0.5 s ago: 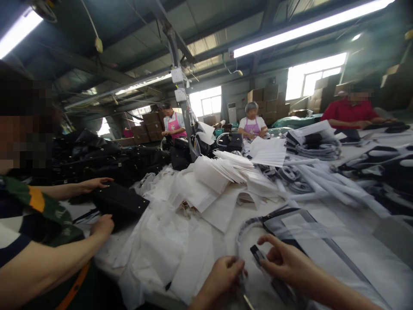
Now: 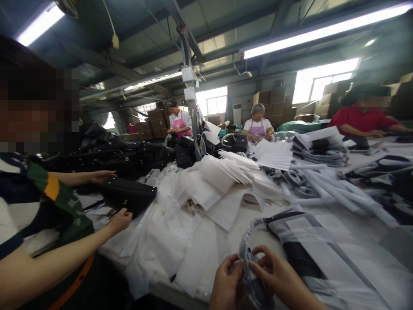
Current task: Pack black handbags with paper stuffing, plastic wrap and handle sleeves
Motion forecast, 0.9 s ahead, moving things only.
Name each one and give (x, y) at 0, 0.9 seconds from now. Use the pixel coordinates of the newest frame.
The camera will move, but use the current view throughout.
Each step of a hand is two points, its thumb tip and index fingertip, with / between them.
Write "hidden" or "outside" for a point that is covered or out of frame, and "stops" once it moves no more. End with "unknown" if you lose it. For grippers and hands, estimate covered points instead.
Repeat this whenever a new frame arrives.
black handbag in white padding and plastic wrap: (313, 254) (325, 263)
coiled plastic-wrapped strap: (257, 284) (259, 292)
left hand: (244, 259)/(245, 258) (247, 260)/(262, 274)
right hand: (249, 263)/(250, 258) (257, 284)/(248, 257)

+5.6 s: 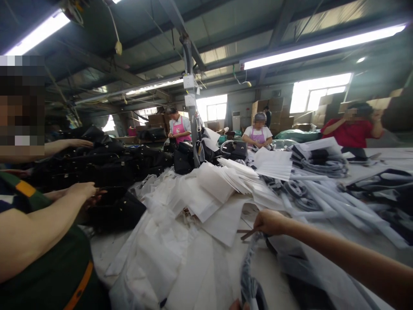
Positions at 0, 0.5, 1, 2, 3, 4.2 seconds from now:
black handbag in white padding and plastic wrap: hidden hidden (331, 298) (324, 282) (311, 278) (309, 278)
right hand: (253, 223)/(255, 221) (259, 226)/(261, 224) (259, 220)/(261, 221) outside (254, 303)/outside (256, 305)/outside

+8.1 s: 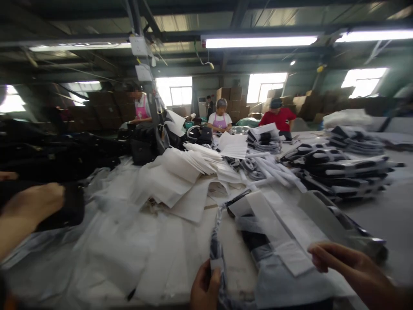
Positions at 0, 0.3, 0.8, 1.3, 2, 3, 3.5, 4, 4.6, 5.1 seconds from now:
black handbag in white padding and plastic wrap: (271, 241) (260, 228) (259, 228) (262, 229) (269, 232) (265, 233) (249, 242) (255, 238) (259, 229) (246, 230)
coiled plastic-wrapped strap: (220, 280) (220, 285) (220, 286) (222, 284) (218, 275) (214, 205) stops
left hand: (218, 264)/(217, 260) (220, 266)/(219, 260) (221, 270)/(219, 260) (221, 273)/(219, 260) (216, 267)/(208, 258) unknown
right hand: (310, 254)/(314, 262) (223, 268)/(232, 280) (218, 268)/(230, 277) unknown

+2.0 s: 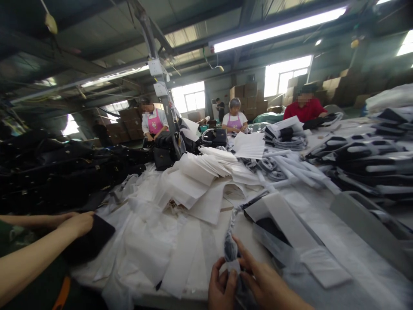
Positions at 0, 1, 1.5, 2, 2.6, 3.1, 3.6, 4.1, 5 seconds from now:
black handbag in white padding and plastic wrap: (289, 237) (287, 238) (269, 246) (274, 243) (278, 233) (264, 233) (266, 220) (265, 219) (250, 245)
coiled plastic-wrapped strap: (237, 277) (230, 208) stops
right hand: (243, 276)/(232, 238) (319, 251)/(305, 262) unknown

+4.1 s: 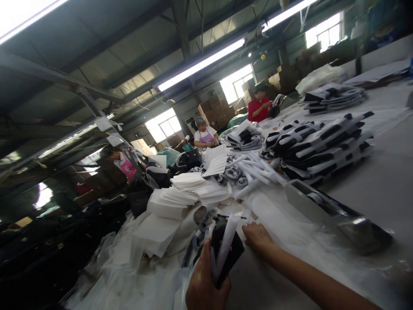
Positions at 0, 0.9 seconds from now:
black handbag in white padding and plastic wrap: (221, 245) (214, 283)
left hand: (215, 275)/(205, 240) (252, 296)/(242, 265)
right hand: (240, 238)/(241, 232) (267, 275)/(248, 264)

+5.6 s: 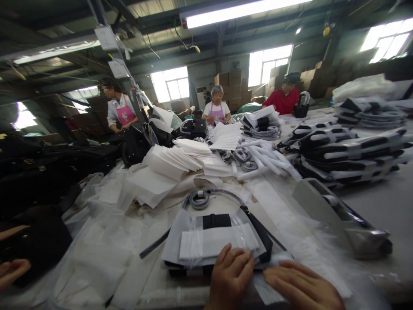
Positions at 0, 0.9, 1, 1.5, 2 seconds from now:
black handbag in white padding and plastic wrap: (216, 243) (209, 241) stops
left hand: (253, 266)/(257, 261) (243, 261)/(249, 260) (241, 259)/(248, 259) (240, 263)/(249, 252) (233, 252)/(237, 235)

